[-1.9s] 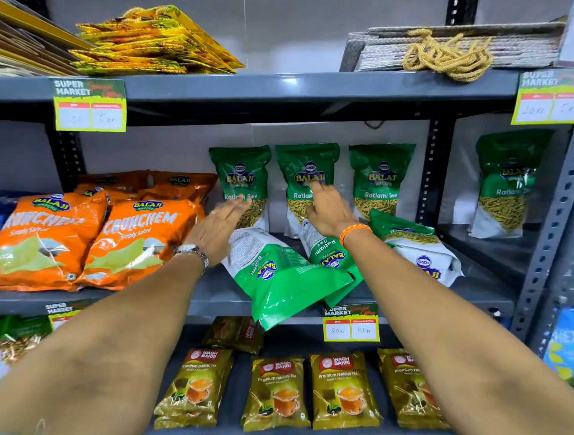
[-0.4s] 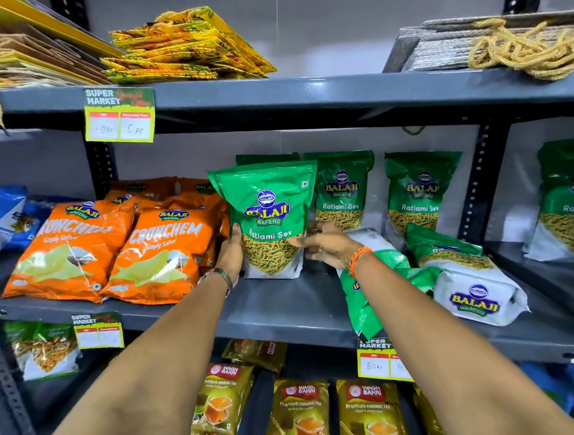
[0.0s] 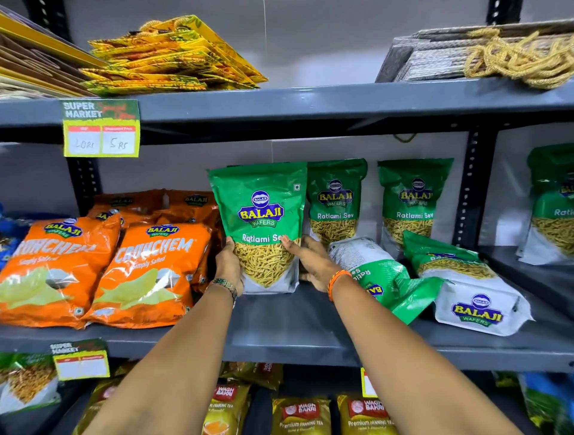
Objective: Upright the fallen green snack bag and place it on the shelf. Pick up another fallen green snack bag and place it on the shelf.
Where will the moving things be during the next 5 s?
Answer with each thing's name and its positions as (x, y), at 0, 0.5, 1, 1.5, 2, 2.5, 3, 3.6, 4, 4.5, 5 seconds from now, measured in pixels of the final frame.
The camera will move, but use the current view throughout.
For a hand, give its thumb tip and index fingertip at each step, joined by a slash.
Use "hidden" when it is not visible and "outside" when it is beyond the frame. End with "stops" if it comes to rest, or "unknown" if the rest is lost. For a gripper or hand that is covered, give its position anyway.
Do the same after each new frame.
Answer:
green Balaji Ratlami Sev bag: (263, 227) (261, 229) (256, 236) stops
green Balaji Ratlami Sev bag: (381, 277) (381, 277) (381, 277) (381, 277) (381, 277) (377, 292) (379, 273) (368, 233) (361, 223) (354, 223) (355, 231)
left hand: (230, 238)/(244, 241) (230, 240)/(247, 242) (224, 250)/(241, 252) (220, 251)/(235, 253) (241, 273)/(227, 259) (323, 307)/(342, 269) (353, 299)/(348, 257) (353, 245)/(344, 236) (343, 229)/(338, 233) (329, 227)/(326, 230) (326, 236)/(315, 237)
right hand: (281, 238)/(284, 240) (281, 238)/(286, 241) (278, 249)/(286, 250) (277, 253)/(286, 255) (371, 264)/(340, 240) (441, 315)/(399, 292) (426, 268)/(409, 258) (396, 181)/(394, 179) (385, 188)/(387, 201) (365, 229)/(381, 234) (366, 240)/(384, 242)

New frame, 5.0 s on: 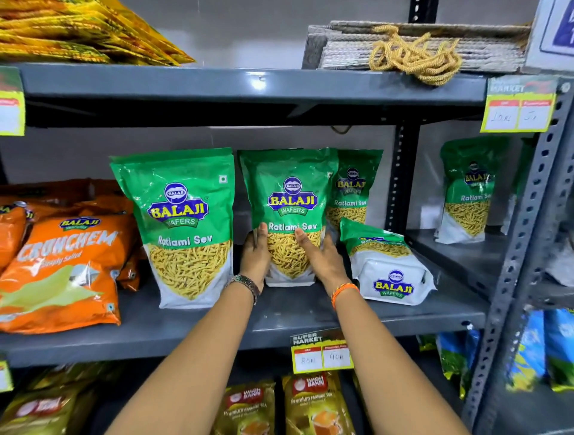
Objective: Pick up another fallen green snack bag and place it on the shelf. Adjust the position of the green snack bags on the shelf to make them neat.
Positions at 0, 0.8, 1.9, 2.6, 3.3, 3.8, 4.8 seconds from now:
green Balaji Ratlami Sev bag: (384, 261) (384, 261) (389, 260) (403, 226) (377, 212) (378, 212) (383, 223)
left hand: (262, 224)/(255, 226) (260, 229)/(256, 236) (383, 244)/(353, 262) (387, 248)/(367, 239) (364, 260)/(336, 227) (362, 262)/(336, 230) (371, 275)/(343, 251)
right hand: (296, 226)/(319, 228) (298, 231)/(315, 237) (388, 235)/(400, 243) (410, 211)/(425, 213) (385, 209)/(391, 204) (375, 242)/(378, 231) (384, 255)/(386, 239)

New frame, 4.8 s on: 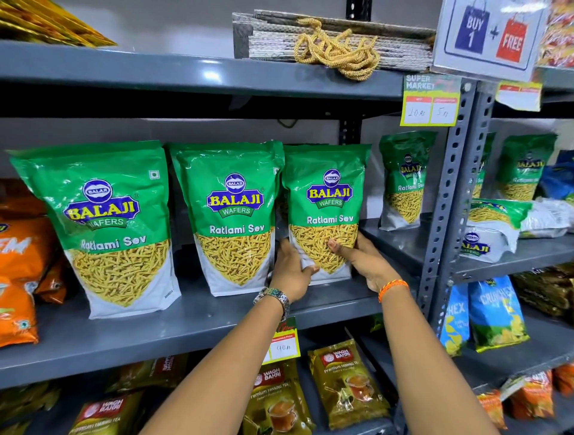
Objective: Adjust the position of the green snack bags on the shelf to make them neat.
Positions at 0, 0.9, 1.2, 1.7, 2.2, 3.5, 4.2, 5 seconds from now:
left hand: (317, 265)/(291, 243) (316, 275)/(291, 241) (316, 275)/(292, 241) (230, 271)/(212, 255) (223, 283)/(196, 244) (113, 290)/(78, 269) (102, 284)/(89, 276) (133, 291)/(76, 261)
right hand: (327, 245)/(331, 229) (329, 265)/(340, 239) (328, 266)/(341, 239) (309, 258)/(340, 229) (243, 273)/(264, 240) (164, 293)/(182, 254) (153, 287)/(175, 262) (208, 281)/(273, 232)

